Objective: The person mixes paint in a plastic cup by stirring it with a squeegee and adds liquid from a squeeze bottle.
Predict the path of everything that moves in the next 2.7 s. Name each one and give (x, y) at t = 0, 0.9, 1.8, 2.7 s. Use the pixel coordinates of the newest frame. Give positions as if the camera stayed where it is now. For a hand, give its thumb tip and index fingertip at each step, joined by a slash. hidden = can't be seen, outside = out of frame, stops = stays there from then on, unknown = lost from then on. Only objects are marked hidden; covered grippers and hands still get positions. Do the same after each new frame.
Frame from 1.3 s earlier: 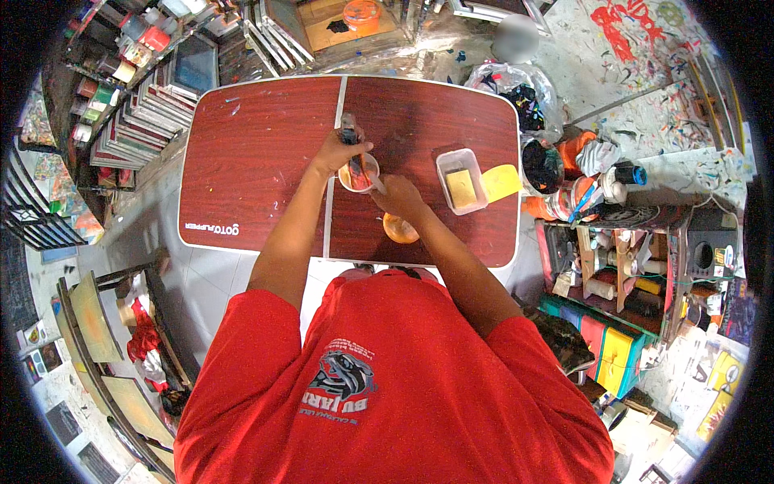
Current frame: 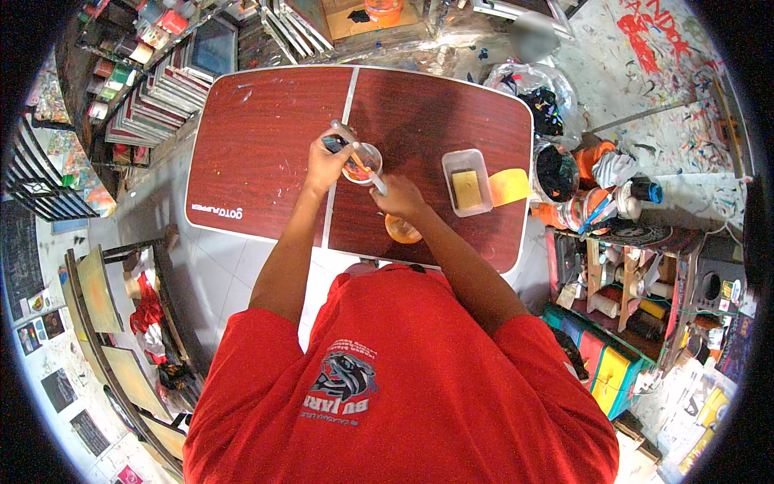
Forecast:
thin paint-stained stirring stick: (369, 173) (373, 177) (381, 183) (379, 188)
left hand: (356, 142)/(353, 138) (347, 142)/(350, 133) (359, 123)/(359, 121) (357, 139)/(355, 123)

